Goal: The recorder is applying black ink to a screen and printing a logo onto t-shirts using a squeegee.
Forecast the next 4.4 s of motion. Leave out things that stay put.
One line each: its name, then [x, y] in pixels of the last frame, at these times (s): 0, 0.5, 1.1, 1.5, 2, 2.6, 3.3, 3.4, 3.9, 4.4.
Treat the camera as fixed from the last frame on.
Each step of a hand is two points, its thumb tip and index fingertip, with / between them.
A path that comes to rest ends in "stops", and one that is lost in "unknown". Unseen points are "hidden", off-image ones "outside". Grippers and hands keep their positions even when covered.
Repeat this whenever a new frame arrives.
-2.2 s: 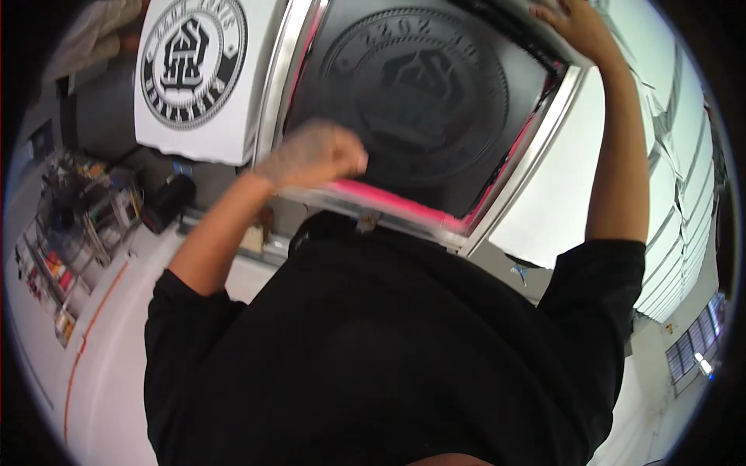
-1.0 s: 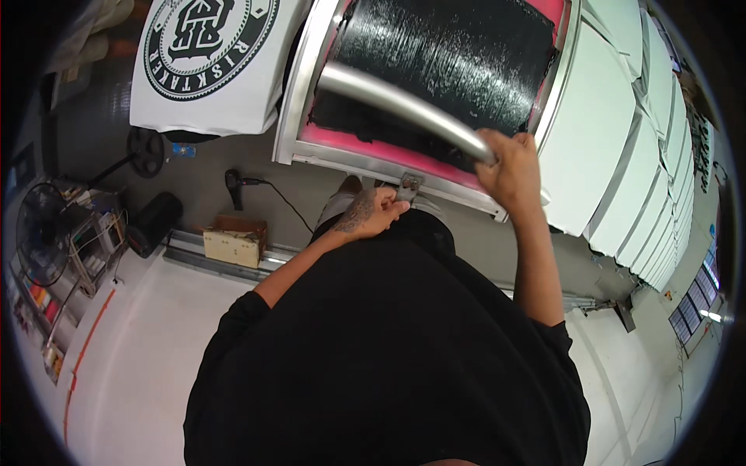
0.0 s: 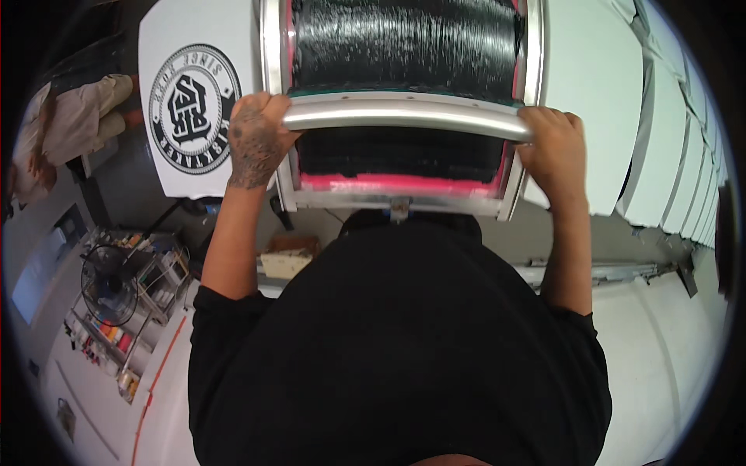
aluminum squeegee: [406, 113] [402, 201] outside [405, 194] [409, 138] outside outside outside [402, 135] [449, 61]
left hand: [298, 122]/[290, 109] [307, 206]/[308, 191] outside [300, 192]/[305, 181] [308, 139]/[311, 132] outside [383, 203]/[379, 216] [399, 231]/[388, 230] [410, 224]/[394, 226] [365, 191]/[352, 191]
right hand: [523, 138]/[519, 113] [496, 216]/[493, 202] [514, 11]/[526, 3] [508, 206]/[505, 191] [510, 164]/[509, 151] outside outside outside [459, 153]/[447, 136] [485, 137]/[497, 125]

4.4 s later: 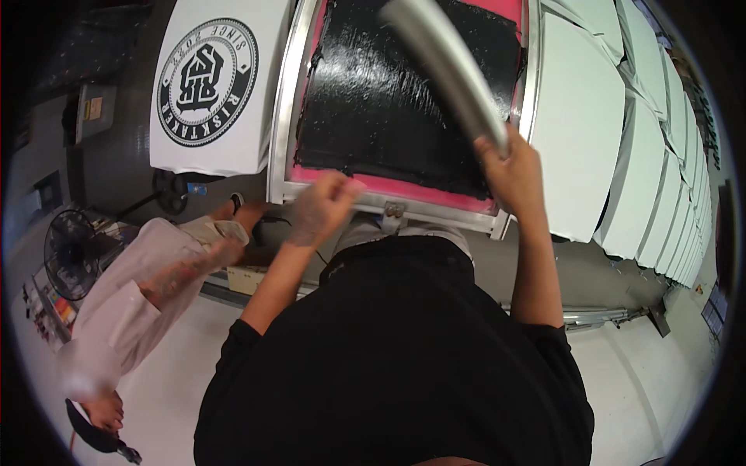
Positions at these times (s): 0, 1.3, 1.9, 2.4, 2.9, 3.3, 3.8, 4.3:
aluminum squeegee: [455, 72] [630, 216] [624, 189] [623, 184] [607, 103] [600, 156] [567, 239] [557, 243]
pink printing screen with metal frame: [410, 79] [560, 156] [557, 132] [551, 128] [544, 129] [539, 129] stops
left hand: [356, 188]/[342, 189] [495, 191]/[472, 192] [480, 197]/[464, 205] [496, 202]/[479, 195] [539, 267]/[534, 265] [534, 265]/[528, 266] [550, 248]/[549, 235] [511, 240]/[515, 237]
right hand: [480, 142]/[491, 135] [632, 226]/[620, 216] [627, 204]/[614, 196] [629, 199]/[615, 193] [620, 126]/[619, 115] [615, 180]/[617, 165] [582, 253]/[582, 239] [585, 264]/[588, 255]

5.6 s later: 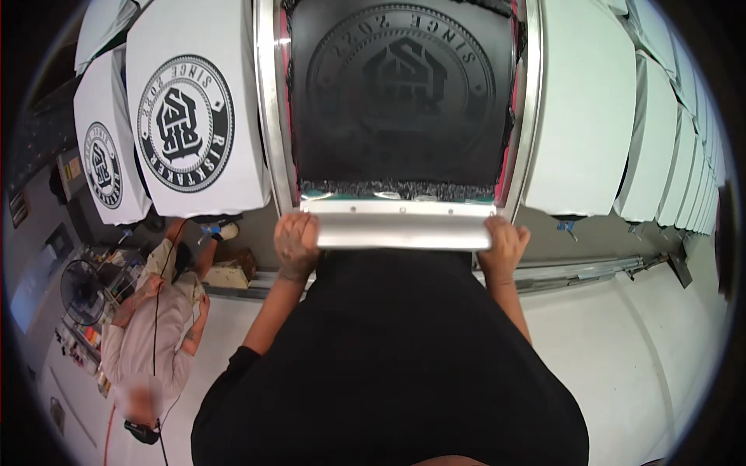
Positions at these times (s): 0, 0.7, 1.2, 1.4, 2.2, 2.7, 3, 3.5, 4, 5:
aluminum squeegee: [401, 225] outside outside outside [406, 168] [400, 8] [418, 92] [402, 211] [415, 46] [413, 139]
pink printing screen with metal frame: [401, 72] [401, 72] [401, 72] [407, 63] [408, 57] [403, 68] stops
left hand: [316, 224]/[317, 213] outside [387, 190]/[376, 197] [407, 239]/[392, 246] [408, 229]/[397, 239] [353, 127]/[326, 113] [315, 100]/[301, 81] [316, 214]/[308, 201] [298, 54]/[300, 41] [307, 142]/[309, 133]
right hand: [493, 228]/[492, 220] [525, 6]/outside outside outside [466, 196]/[458, 177] [455, 27]/[444, 12] [482, 121]/[469, 94] [499, 222]/[498, 209] [526, 80]/[522, 63] [514, 161]/[508, 146]

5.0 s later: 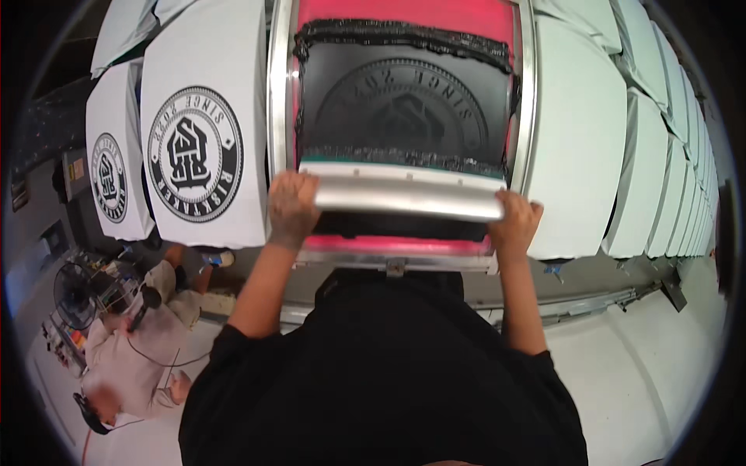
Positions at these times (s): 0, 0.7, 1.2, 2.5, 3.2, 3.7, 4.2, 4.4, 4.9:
aluminum squeegee: [408, 191] [422, 8] [408, 8] [518, 148] [620, 204] [626, 177] [586, 118] [589, 170] [565, 254]
pink printing screen with metal frame: [403, 116] [403, 116] [408, 112] [393, 108] [523, 136] [525, 133] [520, 142] [522, 139] [546, 148]
left hand: [310, 188]/[312, 180] outside [399, 283]/[386, 287] [279, 227]/[284, 251] [458, 220]/[438, 227] [493, 256]/[480, 250] [540, 282]/[533, 278] [538, 281]/[531, 280] [545, 264]/[544, 253]
right hand: [503, 211]/[498, 197] [519, 53]/[526, 44] [457, 33]/[457, 12] [533, 160]/[518, 162] [629, 216]/[614, 212] [630, 196]/[622, 190] [601, 140]/[601, 125] [609, 191]/[608, 175] [584, 266]/[583, 254]

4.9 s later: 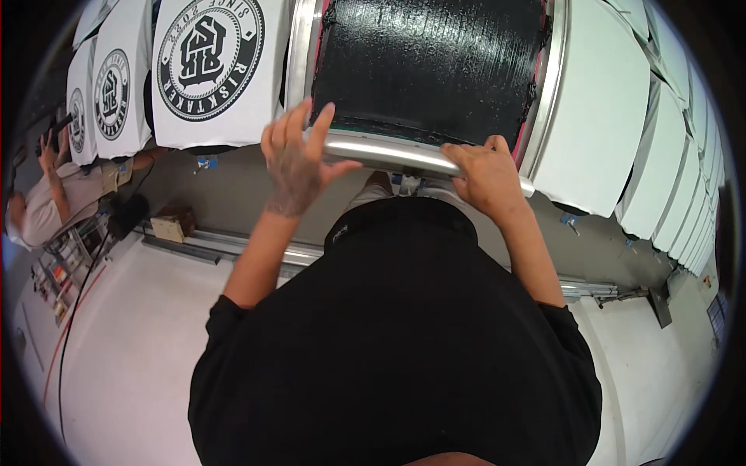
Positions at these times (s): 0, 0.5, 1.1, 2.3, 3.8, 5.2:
aluminum squeegee: [415, 153] [413, 170] outside [424, 128] outside outside
left hand: [352, 152]/[319, 125] [315, 161]/[316, 156] outside [328, 114]/[332, 108] outside [415, 199]/[395, 202]
right hand: [460, 178]/[450, 156] [501, 197]/[502, 186] [574, 59]/[585, 52] [515, 164]/[514, 154] [545, 47]/[550, 36] [484, 4]/outside

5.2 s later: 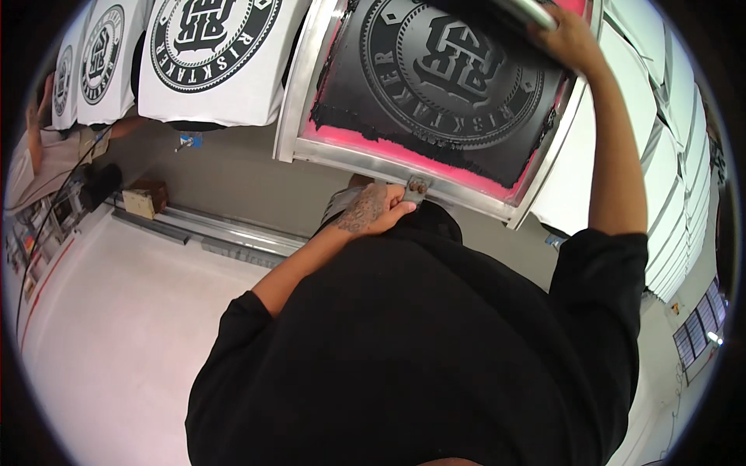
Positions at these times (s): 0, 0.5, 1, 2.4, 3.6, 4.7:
aluminum squeegee: [501, 14] [422, 155] outside [460, 79] [460, 84] outside
pink printing screen with metal frame: [449, 58] [450, 50] [462, 39] stops
left hand: [413, 208]/[391, 208] [412, 201]/[398, 207] [399, 145]/[379, 149] [343, 42]/[352, 37] [342, 55]/[352, 45] [403, 198]/[379, 208]
right hand: [526, 25]/[534, 7] [476, 195]/[474, 173] [541, 2]/outside [541, 144]/[543, 126] [544, 145]/[543, 131] outside

